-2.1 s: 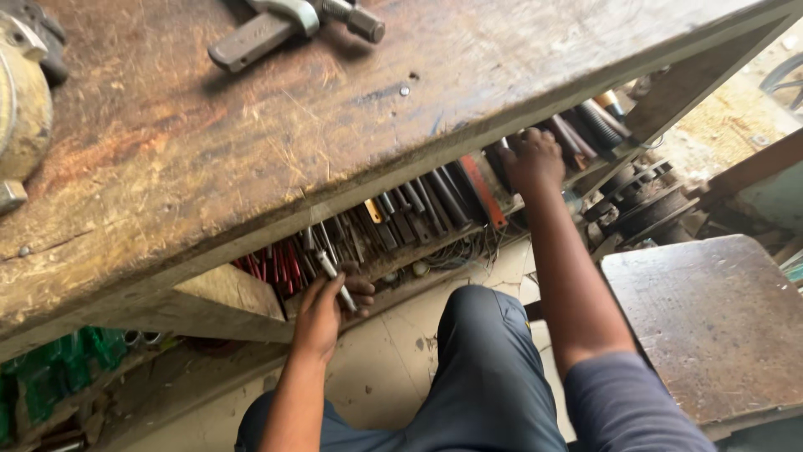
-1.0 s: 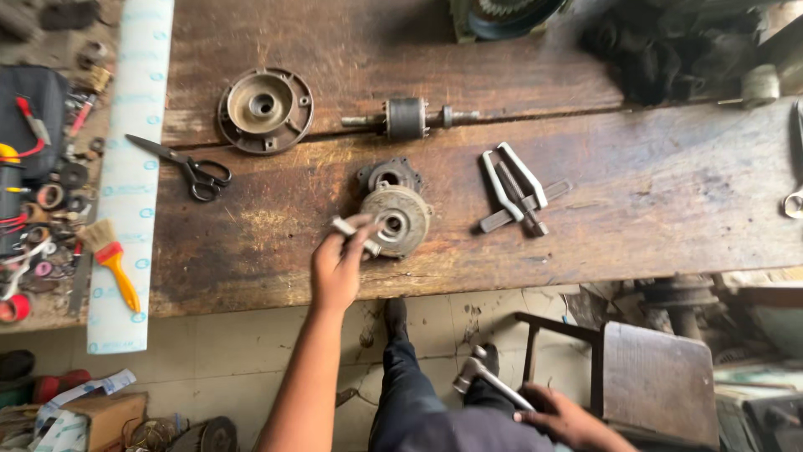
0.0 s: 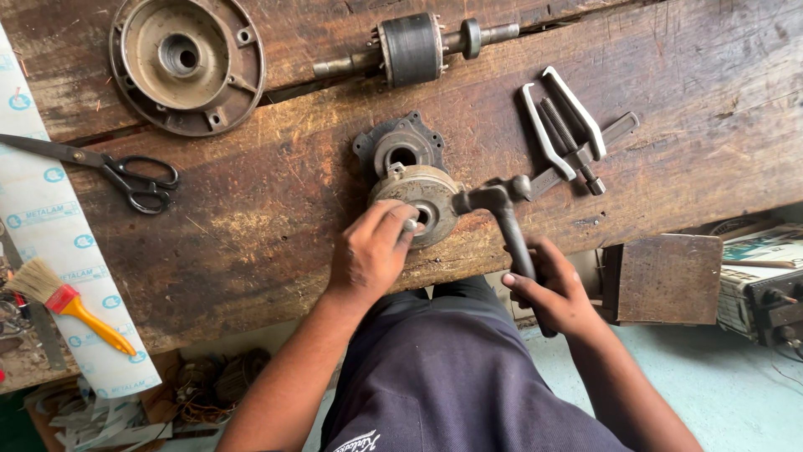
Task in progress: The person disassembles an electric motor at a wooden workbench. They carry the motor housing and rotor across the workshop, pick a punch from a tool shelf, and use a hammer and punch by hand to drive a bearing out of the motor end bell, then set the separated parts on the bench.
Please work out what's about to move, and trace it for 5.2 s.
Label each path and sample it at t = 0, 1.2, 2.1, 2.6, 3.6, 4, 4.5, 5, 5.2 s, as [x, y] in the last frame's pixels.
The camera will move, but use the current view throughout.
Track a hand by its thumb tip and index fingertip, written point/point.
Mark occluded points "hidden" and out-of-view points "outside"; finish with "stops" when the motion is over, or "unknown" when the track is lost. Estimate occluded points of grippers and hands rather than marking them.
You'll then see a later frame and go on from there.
steel punch: [413, 226] [399, 234] [386, 245] [400, 242] [397, 241] [396, 239] [397, 235] [389, 229] [389, 229]
ball-peen hammer: [513, 235] [455, 192] [458, 193] [457, 193] [454, 186] [455, 184] [457, 183] [452, 180] [450, 180]
left hand: [414, 227]/[413, 208] [413, 238]/[408, 222] [398, 249]/[388, 234] [409, 240]/[406, 220] [408, 235]/[407, 220] [413, 234]/[408, 221] [414, 230]/[409, 219] [409, 228]/[400, 216] [411, 227]/[398, 217]
right hand: [507, 279]/[511, 244] [454, 233]/[458, 206] [457, 237]/[461, 206] [455, 238]/[461, 208] [452, 230]/[458, 201] stops

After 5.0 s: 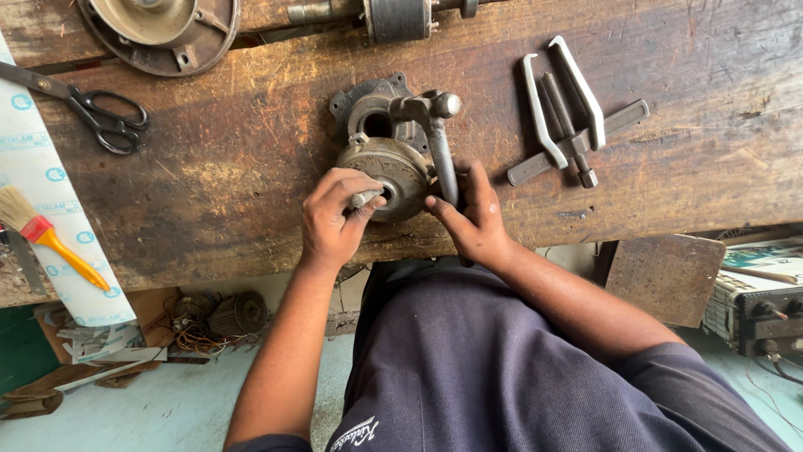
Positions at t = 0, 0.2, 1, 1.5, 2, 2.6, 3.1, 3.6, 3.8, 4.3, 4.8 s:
steel punch: [364, 197] [364, 196] [373, 204] [392, 202] [415, 203] [411, 198] [403, 199] [414, 199] [418, 200] [422, 196] [389, 200]
ball-peen hammer: [440, 151] [438, 151] [442, 146] [454, 163] [489, 178] [500, 238] [483, 248] [485, 236] [492, 242] [530, 247] [533, 216]
left hand: [384, 198]/[377, 184] [387, 197]/[375, 185] [396, 202]/[385, 189] [409, 192]/[399, 181] [422, 193]/[413, 181] [421, 188]/[411, 178] [414, 187]/[408, 180] [418, 189]/[415, 177] [421, 186]/[416, 179] [425, 185]/[418, 176] [405, 191]/[400, 183]
right hand: [431, 201]/[444, 171] [430, 201]/[441, 170] [432, 194]/[445, 164] [444, 207]/[454, 178] [478, 228]/[497, 190] [511, 280]/[531, 243] [491, 281]/[508, 247] [499, 271]/[515, 239] [505, 276]/[520, 245] [523, 265]/[531, 236] [531, 252]/[550, 221]

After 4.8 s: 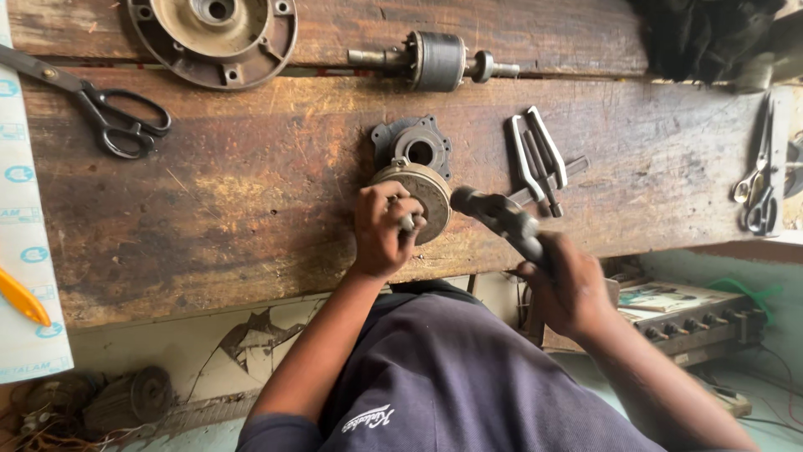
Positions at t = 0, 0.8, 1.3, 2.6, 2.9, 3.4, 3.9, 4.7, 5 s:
steel punch: [406, 222] [384, 221] [391, 241] [419, 238] [426, 229] [430, 223] [427, 218] [393, 224] [323, 241]
ball-peen hammer: [524, 236] [459, 220] [445, 223] [457, 201] [498, 241] [516, 239] [524, 227] [454, 197] [439, 193]
left hand: [423, 214]/[416, 208] [407, 221]/[389, 207] [414, 246]/[400, 225] [435, 226]/[418, 218] [435, 222]/[424, 211] [443, 217]/[426, 206] [440, 213]/[425, 206] [405, 221]/[401, 212] [316, 218]/[327, 215]
right hand: [525, 266]/[538, 240] [454, 243]/[460, 235] [441, 243]/[449, 225] [459, 226]/[459, 220] [519, 267]/[520, 238] [523, 259]/[531, 241] [530, 248]/[535, 223] [428, 238]/[451, 207] [417, 229]/[437, 209]

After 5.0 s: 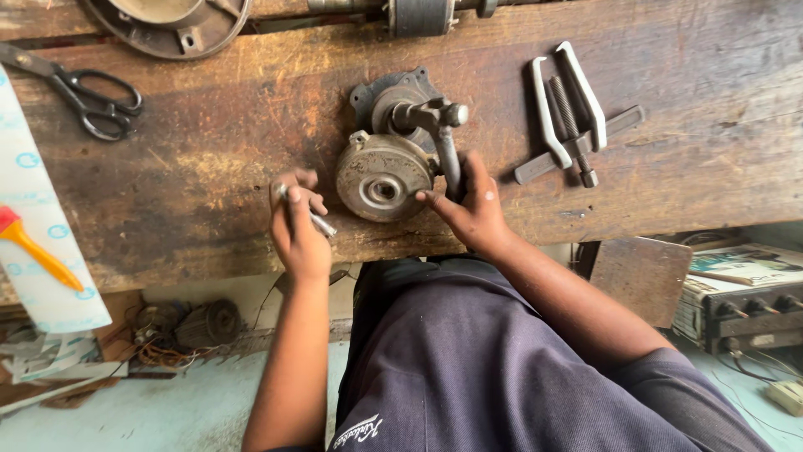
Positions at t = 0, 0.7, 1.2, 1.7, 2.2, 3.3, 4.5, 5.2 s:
steel punch: [309, 215] [310, 227] [285, 279] [267, 300] [274, 316] [303, 217] [310, 259] hidden
ball-peen hammer: [448, 153] [471, 201] [491, 186] [468, 196] [444, 199] [429, 213] [415, 230] [438, 222]
round motor end bell with bearing: [384, 180] [380, 247] [367, 272] [368, 276] [367, 277] [364, 219] [368, 235] [361, 241]
left hand: [296, 192]/[314, 185] [305, 218]/[342, 206] [269, 259]/[312, 286] [239, 268]/[316, 279] [247, 296]/[325, 295] [300, 194]/[323, 205] [306, 233]/[321, 232] [322, 255]/[327, 211]
right hand: [421, 195]/[446, 173] [426, 271]/[451, 205] [452, 242]/[471, 199] [448, 227]/[450, 208] [427, 225]/[429, 205] [404, 256]/[421, 210] [404, 280]/[411, 242] [424, 259]/[429, 221]

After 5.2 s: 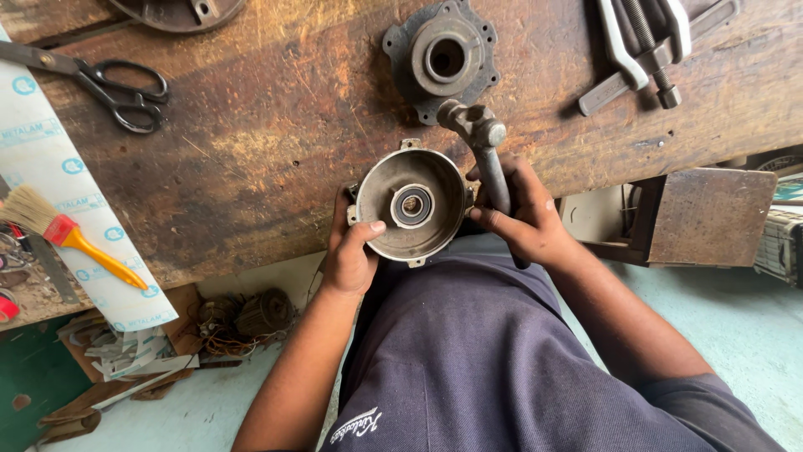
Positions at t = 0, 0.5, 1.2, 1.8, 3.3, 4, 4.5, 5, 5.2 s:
steel punch: hidden hidden [362, 180] hidden [438, 163] [438, 151] [433, 160] [435, 143] [433, 140]
ball-peen hammer: [492, 173] [488, 154] [515, 141] [582, 145] [543, 147] [497, 105] stops
round motor end bell with bearing: [412, 205] [409, 201] [401, 175] [444, 105] [454, 122] [443, 113] stops
left hand: [372, 225]/[370, 179] [375, 220]/[372, 177] [405, 214]/[369, 175] [450, 145]/[467, 130] [434, 170]/[436, 152] [451, 154]/[454, 135] [445, 160]/[441, 145] [450, 147]/[446, 127] [452, 144]/[451, 126]
right hand: [481, 217]/[482, 174] [467, 199]/[473, 153] [489, 182]/[505, 137] [553, 180]/[573, 144] [516, 185]/[535, 154] [485, 150]/[500, 106] stops

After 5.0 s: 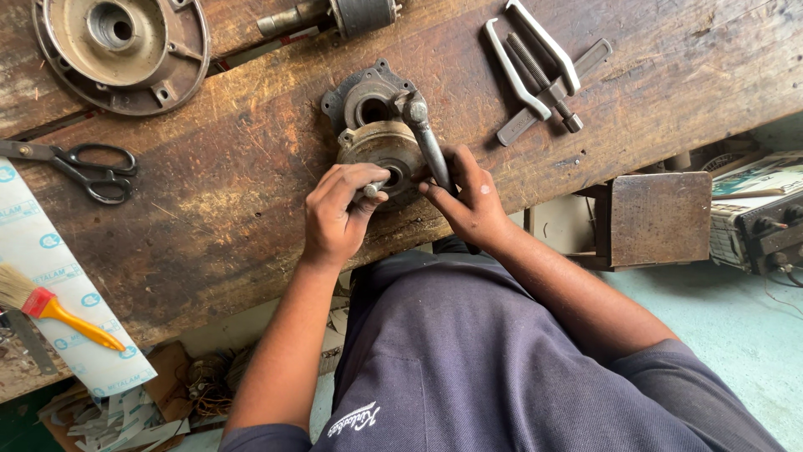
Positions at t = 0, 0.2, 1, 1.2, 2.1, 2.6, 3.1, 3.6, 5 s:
steel punch: [374, 188] [375, 185] [383, 191] [381, 187] [385, 200] [393, 211] [400, 199] [411, 170] [386, 194]
ball-peen hammer: [429, 148] [429, 148] [438, 143] [436, 145] [427, 146] [427, 143] [438, 135] [485, 112] [453, 141]
left hand: [387, 191]/[381, 174] [391, 187]/[389, 172] [390, 187]/[390, 173] [389, 182]/[391, 169] [393, 199]/[391, 176] [403, 216]/[397, 187] [412, 189]/[402, 173] [416, 159]/[401, 152] [396, 190]/[393, 169]
right hand: [424, 187]/[430, 155] [425, 186]/[429, 154] [435, 184]/[438, 153] [433, 183]/[434, 151] [428, 185]/[429, 150] [429, 184]/[429, 152] [439, 174]/[438, 148] [516, 140]/[525, 110] [461, 163]/[466, 155]

